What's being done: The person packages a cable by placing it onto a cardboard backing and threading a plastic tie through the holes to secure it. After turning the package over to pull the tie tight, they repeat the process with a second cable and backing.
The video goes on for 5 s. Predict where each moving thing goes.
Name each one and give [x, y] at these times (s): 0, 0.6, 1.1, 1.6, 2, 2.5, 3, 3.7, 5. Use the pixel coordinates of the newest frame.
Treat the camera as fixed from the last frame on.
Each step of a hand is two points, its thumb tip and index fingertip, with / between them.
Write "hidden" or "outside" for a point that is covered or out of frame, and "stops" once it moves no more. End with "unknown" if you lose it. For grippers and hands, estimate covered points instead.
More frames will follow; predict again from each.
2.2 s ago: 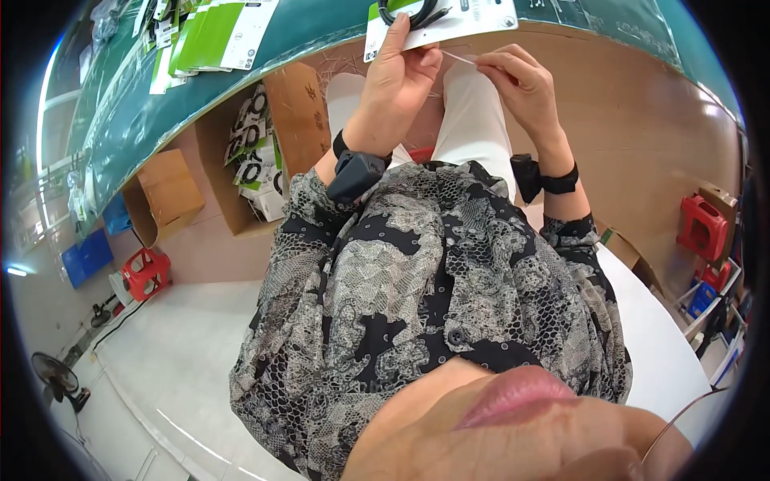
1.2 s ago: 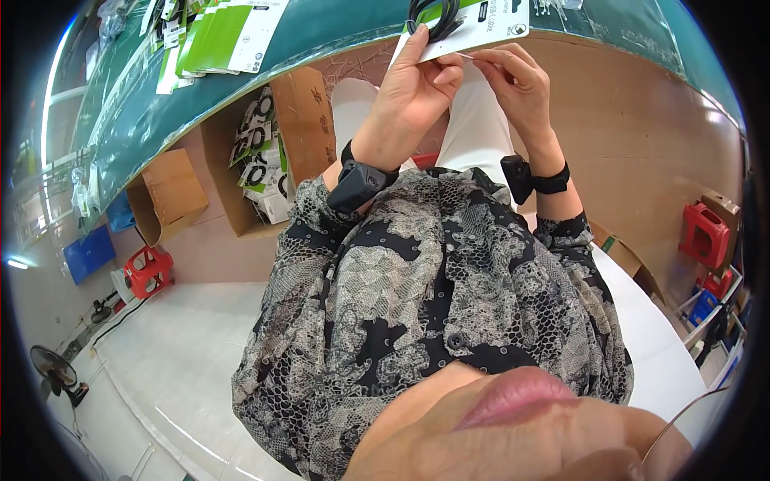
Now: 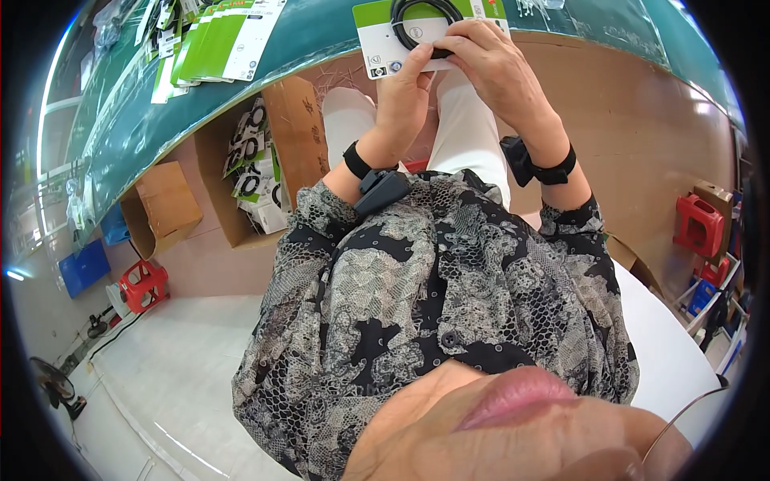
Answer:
green and white cardboard backing: [427, 26] [430, 36] [431, 48] [432, 55] [437, 42] [475, 55] [509, 106] [515, 146] [430, 12]
coiled black cable: [427, 24] [427, 31] [431, 40] [432, 47] [438, 36] [489, 63] [571, 108] [594, 195] [462, 11]
white plastic zip tie: hidden [425, 83] [432, 85] [428, 87] [434, 64] [444, 28] hidden hidden [484, 32]
left hand: [423, 48]/[418, 33] [421, 53]/[409, 34] [426, 56]/[424, 41] [426, 60]/[425, 48] [429, 59]/[431, 48] [448, 73]/[447, 50] [482, 88]/[492, 61] [474, 136]/[506, 116] [447, 56]/[441, 29]
right hand: [455, 57]/[442, 37] [473, 68]/[480, 51] [475, 61]/[483, 62] [472, 65]/[479, 68] [454, 80]/[449, 79] [459, 100]/[450, 96] [446, 119]/[443, 93] [467, 132]/[462, 116] [492, 55]/[501, 38]

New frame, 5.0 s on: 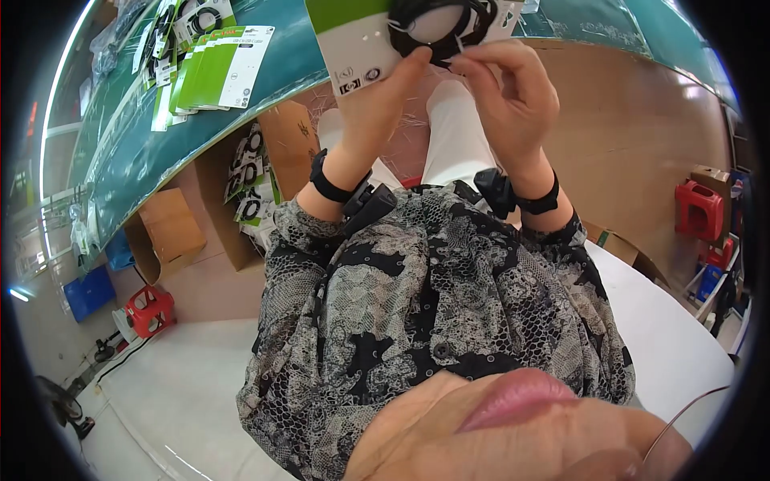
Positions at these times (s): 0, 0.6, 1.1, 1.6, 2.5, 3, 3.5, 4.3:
green and white cardboard backing: [409, 30] [408, 34] [408, 43] [477, 82] [447, 63] [437, 62] [407, 37] [403, 64]
coiled black cable: [439, 26] [435, 27] [451, 31] [538, 43] [446, 55] [436, 52] [403, 28] [412, 66]
white plastic zip tie: [458, 46] [434, 48] hidden hidden [437, 89] [428, 81] [413, 58] hidden
left hand: [428, 72]/[420, 46] [422, 52]/[409, 38] [430, 65]/[418, 45] [449, 93]/[454, 59] [418, 79]/[421, 55] [403, 70]/[409, 53] [387, 62]/[400, 42] [373, 55]/[404, 46]
right hand: [468, 67]/[475, 50] [458, 56]/[457, 50] [451, 58]/[451, 49] [462, 83]/[469, 64] [468, 74]/[478, 49] [449, 75]/[452, 59] [451, 56]/[451, 30] [445, 64]/[453, 46]

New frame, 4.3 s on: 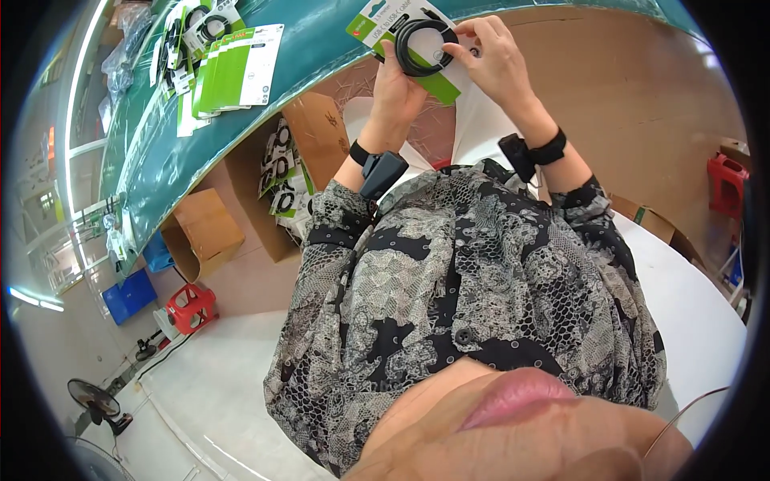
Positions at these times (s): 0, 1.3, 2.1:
green and white cardboard backing: [415, 46] [434, 45] [438, 35]
coiled black cable: [425, 47] [441, 45] [449, 34]
left hand: [384, 41]/[414, 28] [403, 44]/[435, 31] [418, 48]/[432, 40]
right hand: [457, 41]/[462, 23] [467, 32]/[466, 15] [446, 57]/[442, 45]

